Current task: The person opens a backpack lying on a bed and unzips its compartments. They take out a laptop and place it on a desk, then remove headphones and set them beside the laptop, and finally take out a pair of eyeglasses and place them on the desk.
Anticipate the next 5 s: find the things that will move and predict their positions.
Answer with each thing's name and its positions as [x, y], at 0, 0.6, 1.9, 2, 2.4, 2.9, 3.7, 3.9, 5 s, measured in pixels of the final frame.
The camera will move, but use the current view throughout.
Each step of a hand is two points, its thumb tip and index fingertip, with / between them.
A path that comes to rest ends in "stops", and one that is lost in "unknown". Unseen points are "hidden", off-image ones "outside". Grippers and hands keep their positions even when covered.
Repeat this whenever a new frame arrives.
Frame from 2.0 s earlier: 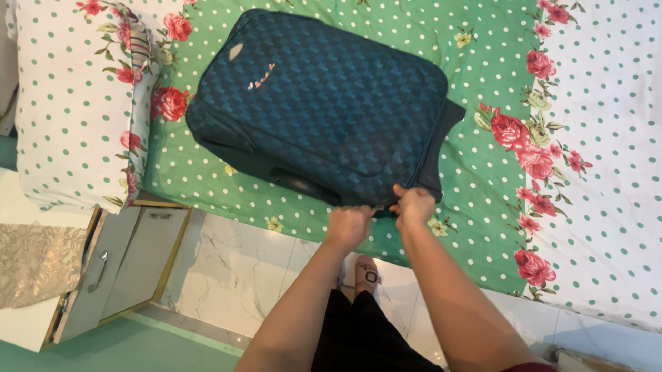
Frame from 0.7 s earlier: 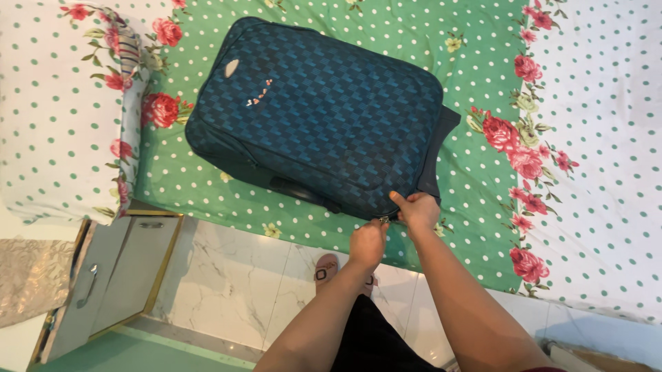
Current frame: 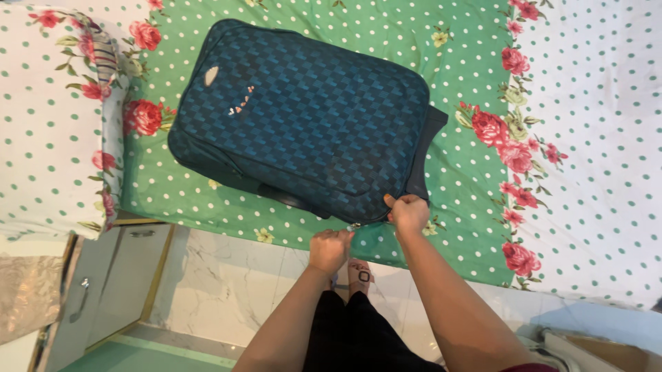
blue checkered suitcase: [303, 121] [308, 124] [319, 125] [319, 125] [317, 122] [318, 129] [319, 137] [317, 138] [324, 146]
left hand: [355, 230]/[349, 237] [296, 202]/[293, 205] [291, 192]/[285, 199] [291, 193]/[286, 199] [284, 200]/[282, 205] [282, 213]/[278, 219] [257, 204]/[252, 210] [252, 200]/[247, 206] [206, 195]/[200, 200]
right hand: [388, 197]/[396, 203] [335, 203]/[327, 180] [316, 198]/[297, 177] [316, 197]/[297, 176] [324, 203]/[302, 182] [327, 214]/[309, 190] [328, 219]/[311, 196] [319, 214]/[303, 189] [290, 203]/[275, 176]

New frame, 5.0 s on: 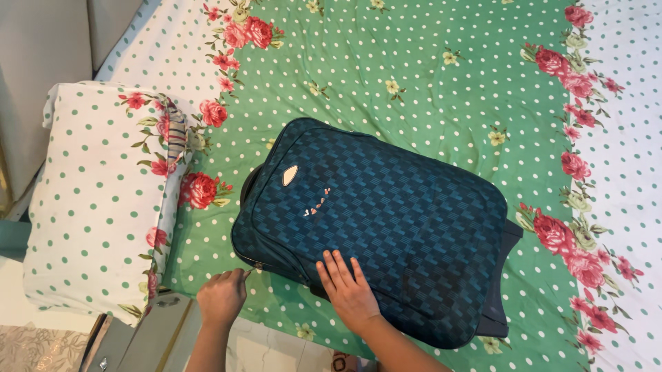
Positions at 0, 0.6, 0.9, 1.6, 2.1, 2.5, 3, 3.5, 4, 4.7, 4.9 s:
blue checkered suitcase: [372, 231] [371, 232] [370, 234] [379, 233] [380, 234] [380, 230] [383, 225] [386, 221] [378, 228] [367, 229] [367, 229]
left hand: [245, 272]/[239, 278] [224, 265]/[223, 265] [216, 256]/[213, 255] [251, 192]/[248, 192] [248, 195]/[252, 191] [248, 197]/[254, 190] [265, 173]/[264, 171] [273, 153]/[269, 148] [306, 241]/[286, 212] [341, 239]/[331, 192] [343, 238]/[335, 193]
right hand: [333, 291]/[321, 261] [338, 294]/[323, 265] [337, 297]/[325, 268] [300, 274]/[284, 234] [280, 282]/[268, 227] [277, 288]/[268, 232] [277, 293]/[268, 240] [279, 295]/[268, 254] [318, 250]/[310, 214] [352, 237]/[366, 195] [352, 235]/[369, 194]

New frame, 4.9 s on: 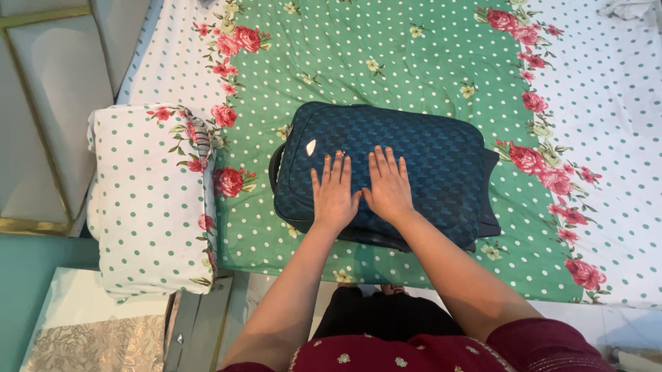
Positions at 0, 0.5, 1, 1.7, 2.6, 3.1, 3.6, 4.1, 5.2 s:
left hand: [358, 194]/[346, 158] [366, 196]/[351, 162] [361, 194]/[347, 161] [363, 194]/[354, 164] [358, 192]/[349, 162] [350, 192]/[344, 169] [343, 192]/[339, 164] [339, 201]/[328, 173] [344, 210]/[328, 184]
right hand: [365, 191]/[373, 154] [370, 194]/[380, 156] [367, 188]/[375, 150] [369, 186]/[378, 149] [363, 184]/[370, 147] [356, 183]/[354, 151] [349, 185]/[342, 157] [341, 197]/[347, 167] [303, 154]/[297, 139]

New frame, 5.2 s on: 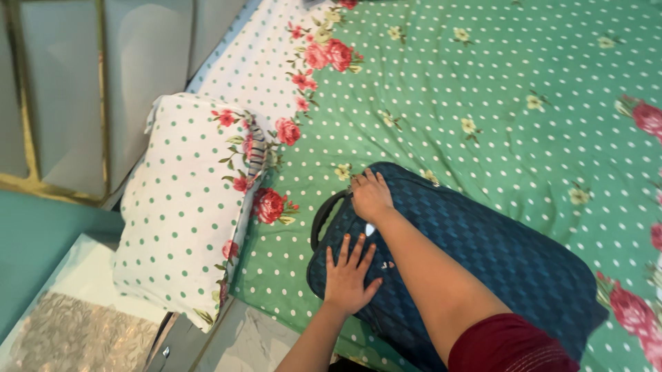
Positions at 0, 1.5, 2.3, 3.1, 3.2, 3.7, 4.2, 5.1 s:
blue checkered suitcase: [450, 275] [456, 288] [447, 294] [445, 292] [445, 290] [444, 290] [442, 287] [434, 278]
left hand: [380, 281]/[372, 244] [296, 262]/[300, 253] [321, 254]/[314, 247] [316, 243]/[321, 249] [322, 251]/[317, 255] [341, 267]/[333, 278] [338, 271]/[342, 281] [422, 310]/[412, 317]
right hand: [356, 197]/[354, 178] [304, 243]/[312, 238] [317, 292]/[321, 294] [345, 317]/[349, 315] [345, 315]/[348, 312] [347, 300]/[346, 296] [364, 311]/[363, 307] [429, 348]/[431, 350]

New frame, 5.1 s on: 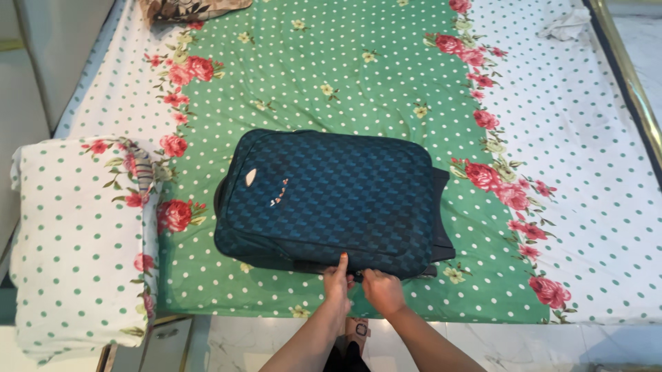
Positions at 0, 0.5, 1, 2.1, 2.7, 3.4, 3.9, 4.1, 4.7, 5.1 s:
blue checkered suitcase: [327, 205] [324, 206] [321, 211] [323, 206] [333, 183] [335, 195] [333, 196] [331, 196] [334, 191] [334, 191]
left hand: [345, 246]/[343, 259] [337, 250]/[338, 261] [340, 261]/[335, 265] [350, 236]/[347, 225] [348, 148]/[334, 117] [324, 271]/[319, 251] [325, 283]/[322, 265] [325, 278]/[323, 260] [321, 271]/[317, 257] [307, 255]/[306, 246]
right hand: [363, 276]/[365, 276] [422, 280]/[426, 283] [435, 227]/[437, 227] [449, 178]/[443, 159] [464, 122]/[471, 117] [427, 146]/[450, 127] [396, 140]/[382, 144] [424, 99]/[404, 100] [373, 216]/[384, 214] [361, 227]/[379, 230]

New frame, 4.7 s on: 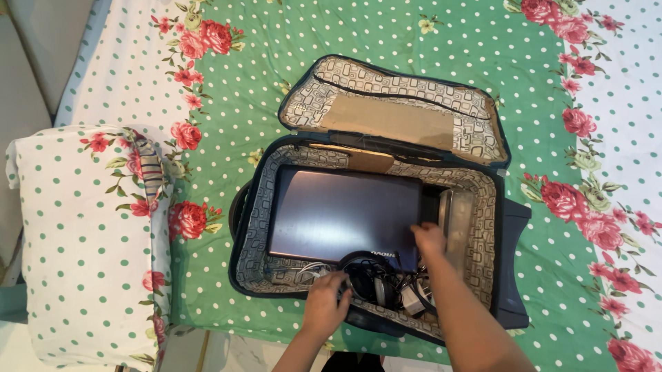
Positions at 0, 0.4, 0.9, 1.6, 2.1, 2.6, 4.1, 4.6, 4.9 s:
dark blue Lenovo laptop: [344, 217] [345, 218] [342, 218] [386, 233] outside outside hidden hidden hidden
left hand: [347, 291]/[345, 273] [333, 270]/[332, 258] [328, 279]/[330, 272] [284, 203]/[293, 207] [351, 154]/[364, 155] [613, 233]/[597, 238] outside outside outside
right hand: [410, 223]/[422, 220] [395, 235]/[415, 237] [399, 236]/[404, 228] [471, 280]/[473, 257] outside outside unknown

